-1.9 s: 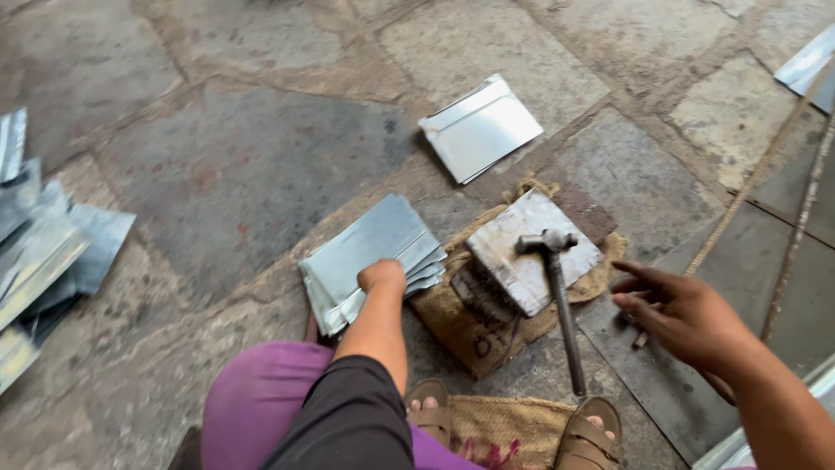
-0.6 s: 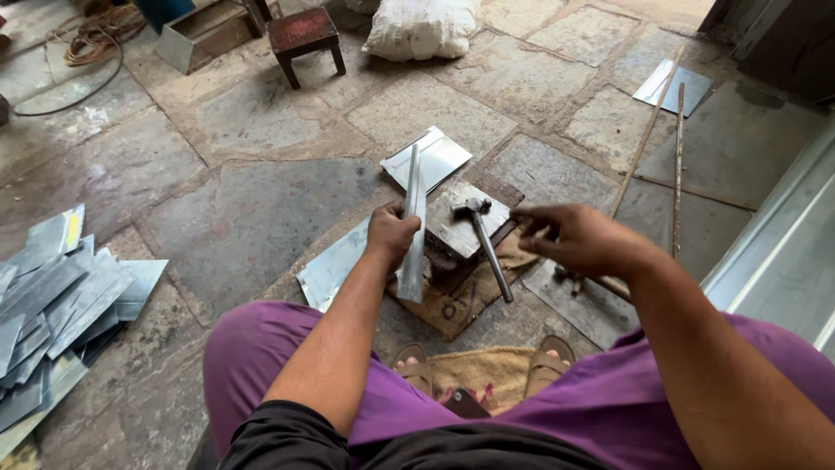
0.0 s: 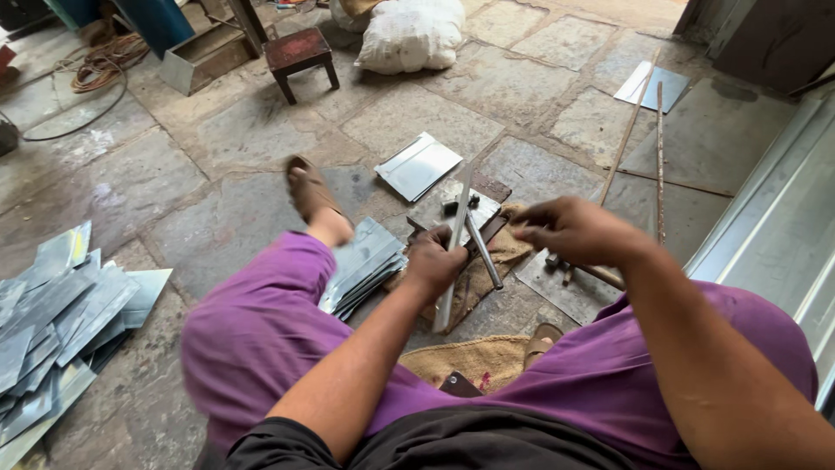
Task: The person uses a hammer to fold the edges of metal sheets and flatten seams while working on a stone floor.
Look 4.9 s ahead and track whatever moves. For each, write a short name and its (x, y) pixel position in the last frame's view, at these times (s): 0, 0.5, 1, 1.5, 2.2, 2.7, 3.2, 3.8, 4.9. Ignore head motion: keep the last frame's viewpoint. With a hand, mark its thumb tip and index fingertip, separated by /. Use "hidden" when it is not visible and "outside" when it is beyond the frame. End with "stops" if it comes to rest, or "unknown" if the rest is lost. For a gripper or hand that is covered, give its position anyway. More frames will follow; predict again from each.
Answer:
galvanized metal sheet with a ridge: (454, 245) (477, 235) (483, 255) (426, 253) (437, 241) (437, 241) (433, 244) (430, 242) (424, 237)
ball-peen hammer with dark handle: (479, 240) (479, 240) (479, 240) (479, 240) (595, 129) (503, 115) (490, 177) (484, 201) (494, 205)
left hand: (459, 252)/(460, 252) (491, 268)/(491, 267) (466, 241)/(448, 239) (399, 241)/(384, 254) (413, 236)/(393, 222) (412, 234)/(391, 220) (408, 236)/(388, 222) (406, 235)/(385, 222) (398, 231)/(380, 218)
right hand: (517, 238)/(513, 225) (488, 232)/(501, 262) (504, 224)/(515, 243) (491, 244)/(504, 242) (530, 167)/(535, 168) (510, 166)/(514, 164) (504, 217)/(505, 217) (500, 235)/(507, 231) (498, 226)/(498, 222)

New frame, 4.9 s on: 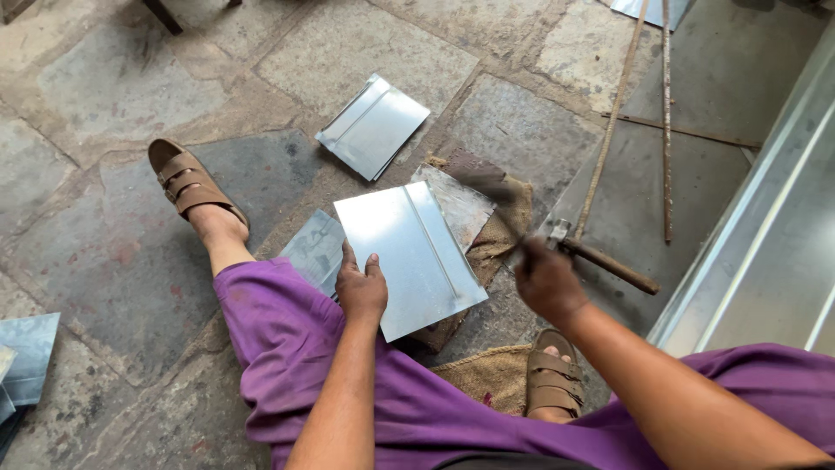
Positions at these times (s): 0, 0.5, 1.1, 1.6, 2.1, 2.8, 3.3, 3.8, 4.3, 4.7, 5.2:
galvanized metal sheet with a ridge: (408, 258) (405, 255) (396, 250) (391, 246) (389, 239) (384, 237) (379, 234) (378, 234) (375, 234) (374, 235) (364, 219)
ball-peen hammer with dark handle: (509, 225) (669, 195) (685, 181) (517, 165) (483, 214) (496, 202) (481, 247) (536, 240) (701, 191) (497, 238) (645, 172)
left hand: (373, 257)/(344, 238) (368, 256)/(341, 235) (373, 254)/(328, 240) (367, 254)/(329, 236) (375, 257)/(327, 235) (363, 254)/(322, 234) (356, 252)/(318, 234) (355, 251)/(319, 233) (353, 252)/(320, 236) (356, 250)/(314, 241) (370, 244)/(312, 238)
right hand: (514, 249)/(513, 244) (568, 215)/(573, 218) (577, 213)/(576, 224) (527, 226)/(533, 220) (511, 265)/(515, 250) (520, 266)/(522, 262) (512, 291)/(514, 275) (528, 270)/(528, 268) (585, 231)/(592, 232) (523, 295)/(524, 285) (605, 189)/(606, 170)

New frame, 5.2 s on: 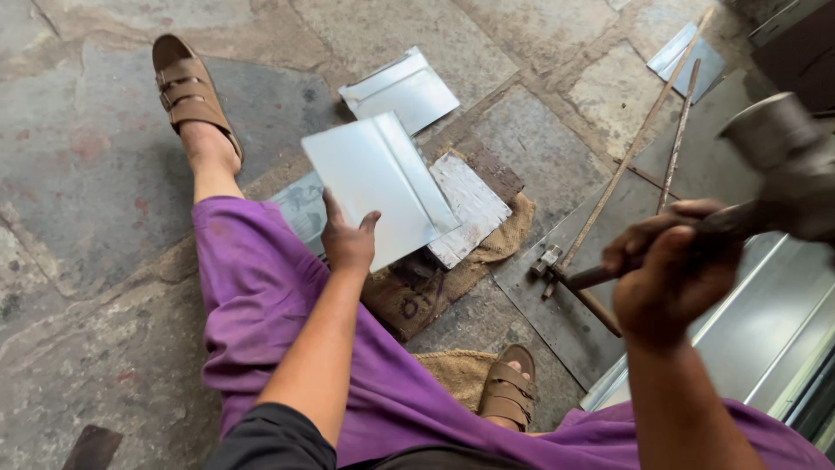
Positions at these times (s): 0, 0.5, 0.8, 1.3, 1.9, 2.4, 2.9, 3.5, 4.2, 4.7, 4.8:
galvanized metal sheet with a ridge: (380, 189) (400, 183) (404, 186) (404, 187) (404, 189) (406, 190) (406, 193) (404, 194) (403, 194) (439, 147) (470, 136)
ball-peen hammer with dark handle: (724, 225) (556, 235) (539, 218) (511, 236) (526, 227) (500, 240) (483, 247) (491, 236) (481, 232) (575, 193) (597, 192)
left hand: (379, 216)/(321, 192) (390, 196)/(343, 177) (398, 196)/(341, 175) (398, 199)/(341, 178) (398, 199)/(342, 178) (398, 199)/(345, 175) (398, 203)/(344, 180) (396, 203)/(344, 181) (389, 197)/(348, 181) (399, 167)/(399, 165) (404, 161)/(409, 164)
right hand: (680, 229)/(675, 212) (535, 235)/(535, 226) (533, 221)/(525, 224) (506, 240)/(503, 241) (519, 233)/(515, 231) (495, 248)/(491, 253) (478, 252)/(483, 248) (484, 234)/(483, 222) (481, 241)/(483, 240) (581, 183)/(566, 194) (604, 181)/(586, 189)

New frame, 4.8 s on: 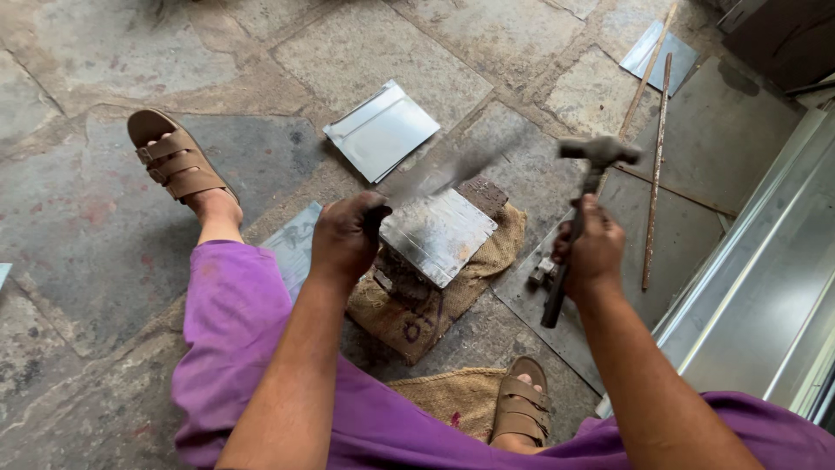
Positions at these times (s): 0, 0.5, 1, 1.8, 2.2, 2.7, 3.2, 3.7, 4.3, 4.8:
galvanized metal sheet with a ridge: (444, 172) (412, 238) (387, 224) (376, 219) (374, 216) (374, 219) (375, 219) (378, 223) stops
ball-peen hammer with dark handle: (581, 211) (561, 220) (690, 208) (513, 263) (586, 212) (503, 228) (483, 247) (473, 262) (478, 261) (478, 277)
left hand: (380, 205)/(386, 207) (388, 241)/(345, 235) (380, 232)/(329, 228) (369, 230)/(317, 226) (367, 228)/(316, 223) (366, 230)/(316, 226) (367, 230)/(320, 224) stops
right hand: (586, 200)/(570, 209) (556, 213)/(548, 218) (646, 242)/(648, 208) (482, 275)/(484, 251) (556, 240)/(555, 215) (498, 256)/(499, 231) (480, 265)/(478, 247) (475, 281)/(481, 267) (472, 270)/(479, 250) (473, 281)/(471, 261)

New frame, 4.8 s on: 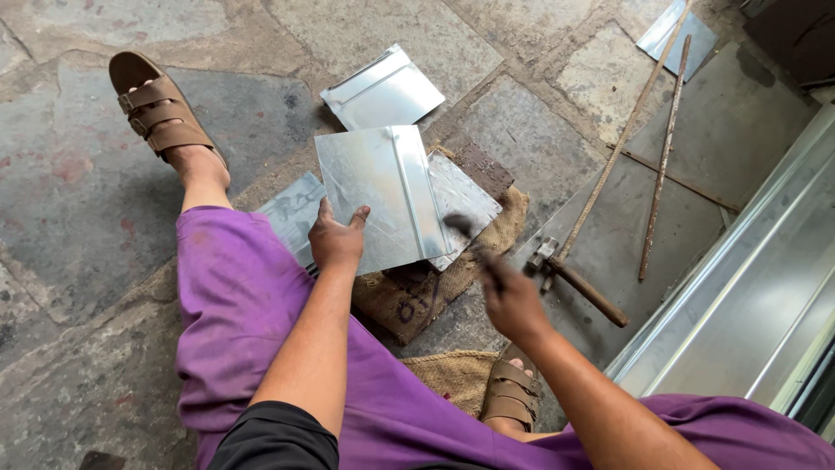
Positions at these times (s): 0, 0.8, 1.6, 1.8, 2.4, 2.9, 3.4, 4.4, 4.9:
galvanized metal sheet with a ridge: (382, 198) (384, 202) (386, 211) (387, 213) (383, 213) (387, 215) stops
ball-peen hammer with dark handle: (483, 257) (518, 204) (571, 216) (479, 263) (484, 254) (481, 261) (556, 246) (579, 197) (530, 192)
left hand: (370, 208)/(319, 200) (371, 211)/(322, 205) (372, 220)/(324, 211) (372, 221)/(324, 210) (368, 221)/(322, 209) (371, 223)/(324, 213) (373, 224)/(326, 215) stops
right hand: (478, 261)/(476, 240) (516, 226)/(517, 210) (548, 242)/(557, 211) (475, 267)/(478, 249) (480, 261)/(485, 241) (485, 264)/(486, 241) (527, 251)/(524, 238) (552, 229)/(560, 199) (527, 222)/(527, 209)

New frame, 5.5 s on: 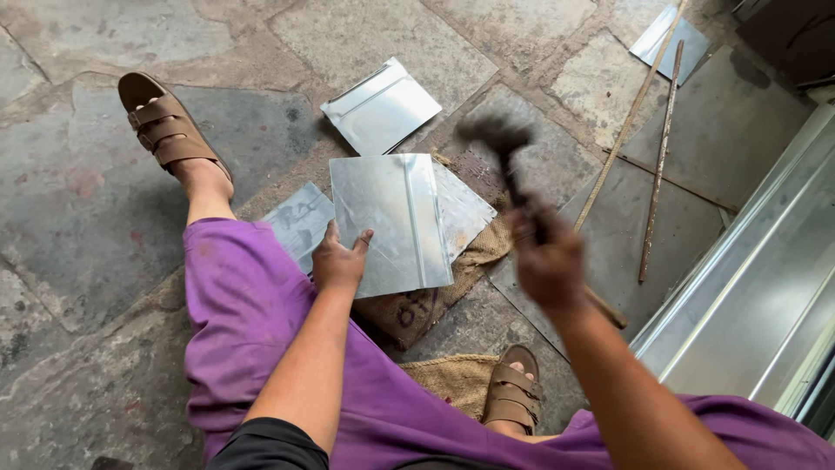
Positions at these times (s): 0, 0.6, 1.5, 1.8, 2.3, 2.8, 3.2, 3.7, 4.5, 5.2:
ball-peen hammer with dark handle: (515, 192) (506, 195) (540, 237) (515, 193) (479, 239) (486, 239) (573, 159) (520, 170) (567, 191) (480, 224)
right hand: (517, 217)/(512, 208) (509, 219)/(506, 207) (512, 250)/(508, 234) (512, 219)/(508, 218) (485, 265)/(486, 255) (480, 251)/(482, 233) (552, 204)/(558, 175) (519, 209)/(515, 205) (537, 218)/(546, 195) (474, 242)/(472, 238)

